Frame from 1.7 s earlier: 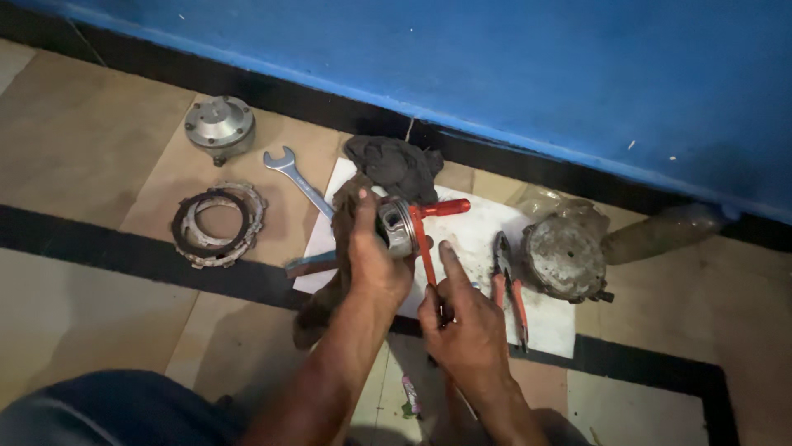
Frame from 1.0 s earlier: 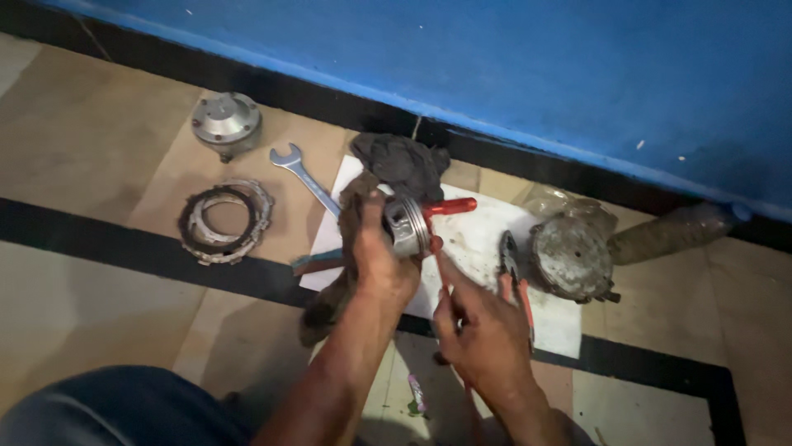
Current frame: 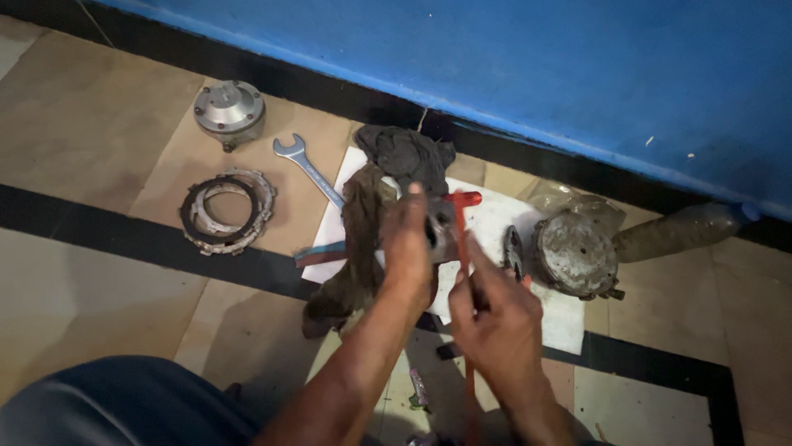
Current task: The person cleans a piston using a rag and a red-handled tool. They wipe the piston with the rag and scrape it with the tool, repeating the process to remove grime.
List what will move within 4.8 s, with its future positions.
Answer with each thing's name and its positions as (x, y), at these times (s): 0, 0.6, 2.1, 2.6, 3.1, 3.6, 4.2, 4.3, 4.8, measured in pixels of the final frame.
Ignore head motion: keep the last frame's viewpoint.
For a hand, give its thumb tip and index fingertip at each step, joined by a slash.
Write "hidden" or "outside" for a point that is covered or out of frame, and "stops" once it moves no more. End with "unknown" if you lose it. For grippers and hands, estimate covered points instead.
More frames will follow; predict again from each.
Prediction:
silver metal piston: (439, 230) (412, 225) (408, 220) (409, 218) (413, 224) (423, 225) (413, 220) (405, 219) (414, 213)
red hacksaw blade: (464, 260) (437, 267) (439, 272) (438, 264) (436, 257) (445, 250) (436, 259) (430, 263) (438, 261)
left hand: (412, 186)/(423, 191) (385, 203)/(406, 201) (386, 201)/(414, 199) (385, 202)/(413, 199) (389, 209)/(415, 203) (392, 195)/(416, 196) (383, 195)/(407, 198) (381, 203)/(405, 205) (389, 183)/(406, 185)
right hand: (461, 275)/(472, 230) (437, 296)/(445, 253) (441, 299)/(444, 259) (441, 300)/(443, 260) (436, 285)/(443, 245) (445, 273)/(454, 236) (434, 289)/(445, 242) (429, 295)/(437, 252) (438, 295)/(446, 254)

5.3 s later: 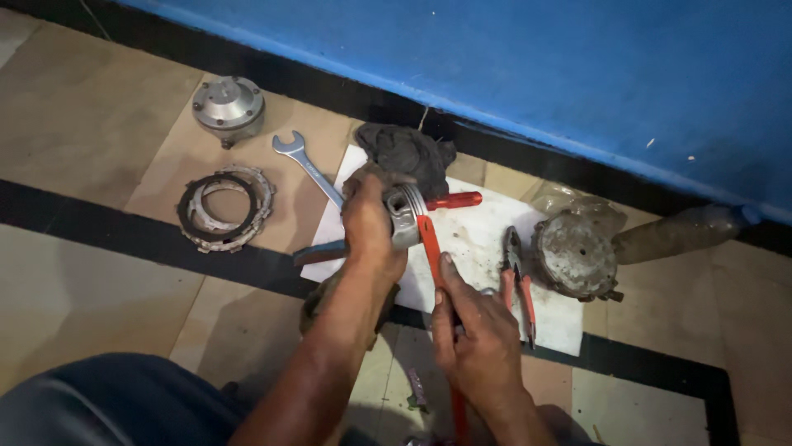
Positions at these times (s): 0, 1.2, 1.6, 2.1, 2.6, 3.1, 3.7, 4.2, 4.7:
silver metal piston: (405, 216) (423, 229) (425, 229) (419, 220) (424, 221) (420, 219) (423, 216) (419, 219) (410, 217)
red hacksaw blade: (436, 266) (447, 262) (452, 261) (461, 266) (450, 262) (458, 266) (449, 259) (447, 284) (445, 265)
left hand: (376, 180)/(387, 174) (401, 194)/(402, 148) (404, 197)/(404, 144) (392, 182)/(396, 134) (400, 184)/(400, 153) (381, 185)/(391, 172) (387, 187)/(391, 175) (385, 186)/(391, 173) (371, 185)/(382, 177)
right hand: (439, 299)/(444, 254) (446, 294)/(457, 252) (453, 288)/(464, 245) (459, 299)/(473, 257) (452, 294)/(458, 252) (455, 293)/(466, 256) (447, 298)/(456, 257) (445, 294)/(447, 249) (451, 300)/(453, 264)

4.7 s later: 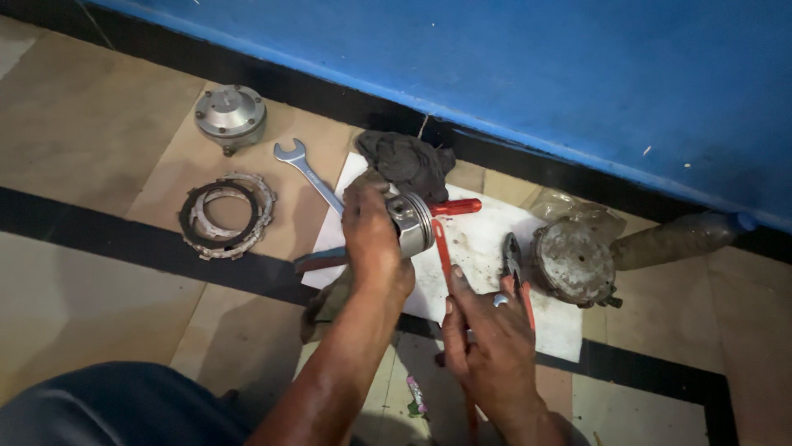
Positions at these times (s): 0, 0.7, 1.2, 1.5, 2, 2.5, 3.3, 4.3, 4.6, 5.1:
silver metal piston: (412, 224) (422, 226) (426, 233) (408, 228) (402, 221) (400, 223) (398, 222) (430, 241) (446, 263) (431, 249)
red hacksaw blade: (447, 273) (450, 265) (454, 249) (438, 275) (437, 272) (435, 273) (432, 271) (463, 266) (470, 263) (459, 262)
left hand: (373, 193)/(384, 185) (395, 192)/(401, 172) (397, 188)/(414, 176) (375, 199)/(393, 193) (366, 192)/(384, 192) (371, 197)/(402, 194) (370, 203)/(392, 200) (422, 192)/(439, 199) (446, 214)/(462, 191) (394, 183)/(419, 162)
right hand: (453, 307)/(455, 272) (453, 300)/(458, 259) (449, 285)/(465, 246) (438, 314)/(445, 277) (443, 309)/(444, 270) (446, 310)/(445, 274) (440, 307)/(441, 270) (463, 297)/(474, 257) (474, 294)/(485, 250) (460, 289)/(474, 248)

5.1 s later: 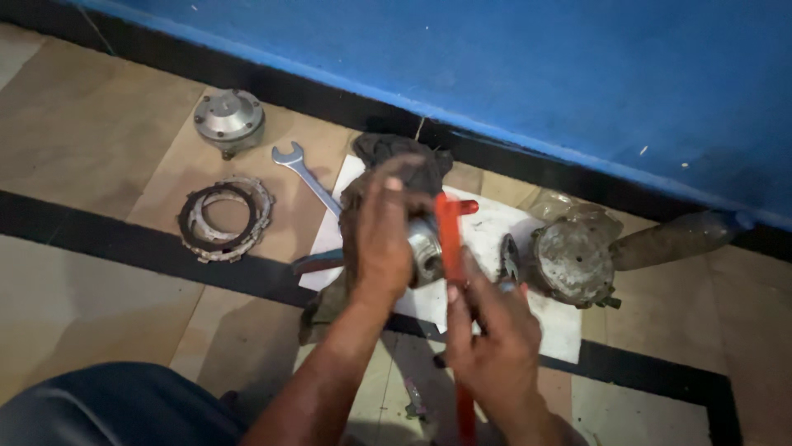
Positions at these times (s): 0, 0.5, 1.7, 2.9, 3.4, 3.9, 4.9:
silver metal piston: (424, 250) (437, 257) (427, 248) (405, 224) (426, 233) (409, 230) (406, 234)
red hacksaw blade: (453, 263) (463, 266) (533, 234) (438, 266) (447, 264) (433, 268) (435, 274)
left hand: (387, 185)/(412, 164) (428, 205)/(440, 158) (383, 205)/(421, 214) (367, 180)/(404, 185) (402, 196)/(420, 210) (384, 206)/(413, 216) (385, 193)/(421, 211)
right hand: (454, 290)/(467, 248) (453, 298)/(479, 256) (542, 253)/(521, 251) (444, 301)/(450, 264) (449, 297)/(455, 261) (427, 294)/(440, 266) (432, 302)/(442, 279)

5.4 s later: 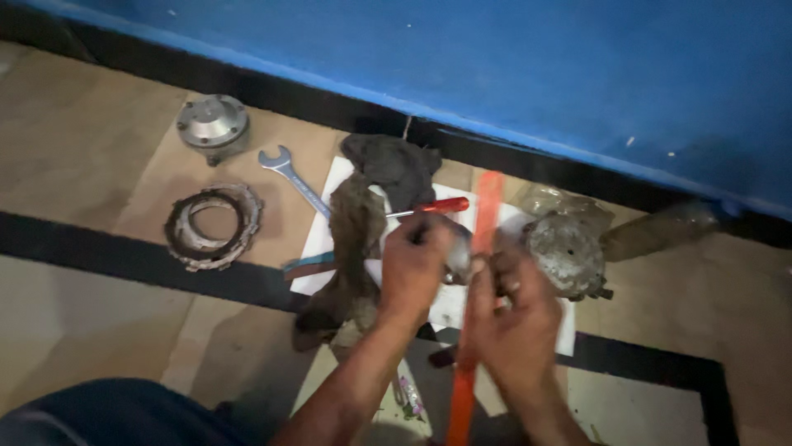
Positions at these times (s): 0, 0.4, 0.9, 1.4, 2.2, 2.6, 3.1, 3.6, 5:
silver metal piston: (453, 251) (398, 231) (409, 234) (392, 234) (429, 252) (436, 263) (433, 271) (416, 255) (435, 266)
red hacksaw blade: (478, 266) (428, 274) (439, 272) (424, 272) (455, 262) (460, 255) (459, 258) (446, 281) (461, 250)
left hand: (447, 217)/(454, 225) (369, 193)/(411, 211) (372, 203)/(412, 210) (359, 206)/(408, 213) (409, 211)/(421, 206) (421, 229)/(429, 228) (423, 228)/(425, 226) (396, 197)/(388, 149) (424, 212)/(431, 179)
right hand: (474, 269)/(488, 241) (437, 303)/(440, 282) (440, 302)/(443, 276) (429, 301)/(433, 284) (454, 290)/(463, 257) (461, 283)/(474, 250) (457, 289)/(475, 257) (441, 310)/(455, 282) (465, 292)/(470, 267)

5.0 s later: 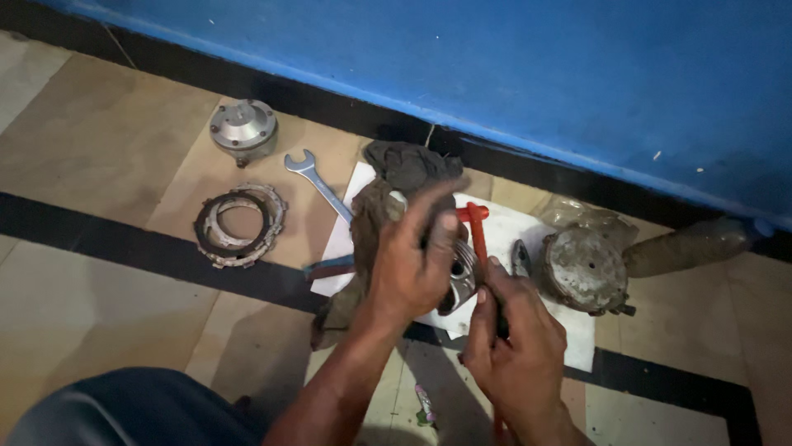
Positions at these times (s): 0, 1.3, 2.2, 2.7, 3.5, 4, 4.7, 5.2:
silver metal piston: (457, 273) (410, 233) (411, 238) (417, 241) (441, 245) (438, 263) (460, 270) (417, 246)
red hacksaw blade: (481, 258) (443, 282) (451, 282) (455, 283) (470, 283) (466, 271) (462, 281) (460, 288)
left hand: (447, 219)/(455, 187) (353, 195)/(391, 199) (367, 205)/(408, 200) (372, 209)/(413, 207) (400, 187)/(429, 219) (432, 205)/(433, 224) (421, 203)/(469, 233) (338, 184)/(424, 212)
right hand: (484, 300)/(490, 275) (454, 320)/(456, 283) (464, 317)/(462, 284) (468, 315)/(467, 284) (472, 305)/(479, 275) (463, 293)/(472, 257) (463, 311)/(480, 305) (454, 307)/(470, 277)

